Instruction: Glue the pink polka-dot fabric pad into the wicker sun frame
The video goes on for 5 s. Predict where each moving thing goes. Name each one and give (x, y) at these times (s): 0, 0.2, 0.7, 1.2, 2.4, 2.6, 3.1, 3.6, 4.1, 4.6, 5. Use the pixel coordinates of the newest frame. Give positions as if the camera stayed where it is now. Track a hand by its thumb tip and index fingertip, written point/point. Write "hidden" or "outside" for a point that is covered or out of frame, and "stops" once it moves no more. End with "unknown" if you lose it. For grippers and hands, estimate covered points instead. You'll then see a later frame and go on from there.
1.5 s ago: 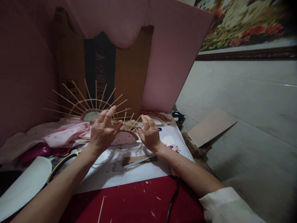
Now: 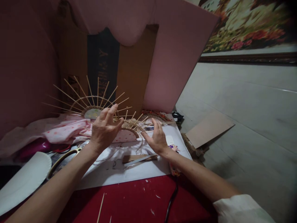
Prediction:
wicker sun frame with pink polka-dot pad: (125, 130) (126, 130) (125, 130) (120, 130) (115, 130) stops
left hand: (120, 122)/(123, 120) (120, 122)/(122, 119) (120, 122)/(122, 121) (121, 121)/(121, 111) (107, 126)/(108, 112) (106, 125)/(108, 113) (106, 125)/(109, 114) (108, 125)/(111, 114) (108, 125)/(110, 113) (98, 125)/(98, 110) (102, 128)/(100, 114)
right hand: (143, 130)/(151, 117) (143, 131)/(152, 117) (141, 128)/(147, 114) (123, 122)/(121, 115) (121, 121)/(122, 122) (121, 121)/(121, 122) (120, 120)/(122, 121) (121, 120)/(120, 121) (118, 122)/(108, 121) (114, 124)/(110, 120) (114, 124)/(111, 121)

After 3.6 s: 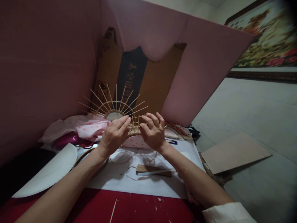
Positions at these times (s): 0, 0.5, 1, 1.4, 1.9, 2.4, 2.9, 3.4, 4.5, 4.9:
wicker sun frame with pink polka-dot pad: (134, 135) (134, 136) (133, 136) (133, 136) (132, 135) (132, 136) (132, 136) (132, 136) (129, 135) (127, 136)
left hand: (129, 129)/(133, 119) (129, 129)/(133, 118) (120, 128)/(123, 114) (122, 131)/(123, 118) (122, 130)/(124, 121) (121, 131)/(124, 124) (121, 132)/(125, 126) (125, 131)/(123, 127) (124, 131)/(122, 128) (118, 129)/(122, 119)
right hand: (141, 127)/(140, 127) (138, 128)/(130, 126) (134, 129)/(131, 125) (134, 130)/(132, 126) (135, 129)/(132, 127) (134, 128)/(132, 127) (135, 128)/(133, 128) (135, 129)/(133, 128) (129, 136)/(124, 132) (128, 135)/(122, 131)

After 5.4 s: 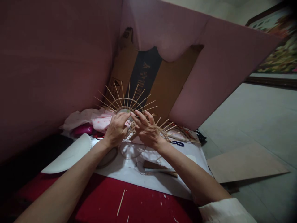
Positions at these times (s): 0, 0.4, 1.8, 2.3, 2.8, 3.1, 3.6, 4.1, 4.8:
wicker sun frame with pink polka-dot pad: (135, 132) (140, 133) (146, 131) stops
jute twine strand: (129, 157) (127, 154) (134, 155) stops
left hand: (125, 125)/(131, 113) (122, 120)/(120, 115) (131, 130)/(130, 132) (136, 129)/(133, 130) (134, 127)/(133, 125) (135, 126)/(136, 115) (135, 126)/(137, 116) (132, 129)/(133, 113) (129, 128)/(134, 114)
right hand: (136, 128)/(132, 124) (140, 124)/(136, 121) (145, 122)/(144, 121) stops

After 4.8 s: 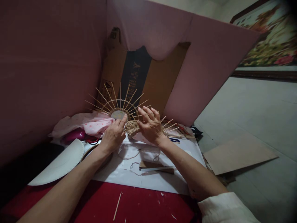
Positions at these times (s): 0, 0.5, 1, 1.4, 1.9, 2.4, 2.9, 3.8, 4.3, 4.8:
wicker sun frame with pink polka-dot pad: (138, 133) (138, 133) (138, 133) (137, 133) (138, 132) (150, 132) (150, 132) (163, 132) (168, 148) (162, 157)
jute twine strand: (129, 158) (129, 157) (129, 157) (129, 158) (128, 157) (126, 153) (124, 148) (132, 134) (136, 132) (137, 138)
left hand: (123, 130)/(127, 115) (127, 131)/(127, 116) (125, 128)/(126, 116) (129, 127)/(127, 119) (129, 127)/(128, 119) (129, 127)/(126, 121) (126, 124)/(124, 124) (130, 130)/(133, 125) (136, 132)/(136, 125) (143, 141)/(145, 133)
right hand: (139, 122)/(138, 123) (138, 122)/(137, 123) (137, 123)/(137, 124) (137, 123)/(136, 124) (137, 122)/(136, 123) (156, 115)/(152, 113) (157, 146)/(156, 146) (160, 137)/(163, 138) (170, 147)/(166, 143) (164, 155)/(160, 150)

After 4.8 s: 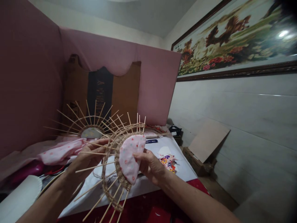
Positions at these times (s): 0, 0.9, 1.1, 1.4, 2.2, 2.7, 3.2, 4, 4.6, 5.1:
wicker sun frame with pink polka-dot pad: (126, 155) (128, 150) (130, 148) (130, 148) (133, 143) (136, 140) (137, 140) (138, 139) (138, 140) (136, 142)
jute twine strand: (104, 147) (105, 144) (104, 142) (103, 143) (103, 142) (112, 145) (102, 140) (111, 150) (112, 146) (107, 143)
left hand: (111, 148)/(113, 140) (106, 143)/(108, 143) (103, 142)/(104, 142) (101, 142)/(103, 141) (101, 143)/(100, 142) (109, 149)/(112, 148) (99, 142)/(100, 141) (110, 152)/(110, 152) (108, 152)/(111, 148) (105, 145)/(106, 144)
right hand: (135, 156)/(132, 153) (137, 151)/(133, 147) (138, 149)/(135, 146) (138, 148)/(136, 147) (140, 146)/(139, 145) (142, 144)/(141, 143) (143, 144)/(144, 140) (144, 143)/(144, 140) (143, 144)/(143, 141) (143, 145)/(143, 143)

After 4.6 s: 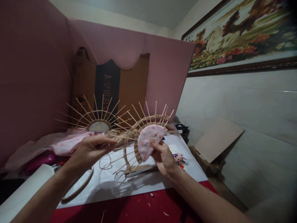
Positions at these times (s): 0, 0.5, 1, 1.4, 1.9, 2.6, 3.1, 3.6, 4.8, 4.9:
wicker sun frame with pink polka-dot pad: (147, 136) (145, 138) (148, 135) (149, 134) (151, 134) (151, 133) (154, 131) stops
jute twine strand: (119, 141) (114, 138) (125, 145) (124, 143) (125, 143) (126, 147) (123, 143) (126, 147) (131, 150) (130, 151)
left hand: (115, 147)/(118, 143) (113, 139)/(113, 138) (121, 150)/(126, 147) (119, 148)/(123, 146) (117, 149)/(122, 144) (124, 149)/(128, 151) (118, 149)/(122, 149) (120, 153)/(125, 154) (129, 157)/(133, 156) (133, 156)/(134, 159)
right hand: (151, 140)/(151, 138) (150, 141)/(151, 140) (152, 140)/(154, 138) (153, 140)/(155, 137) (155, 138)/(157, 136) (155, 138)/(157, 134) (156, 137)/(159, 134) (156, 137)/(159, 135) (159, 134)/(160, 130) (158, 135)/(158, 131)

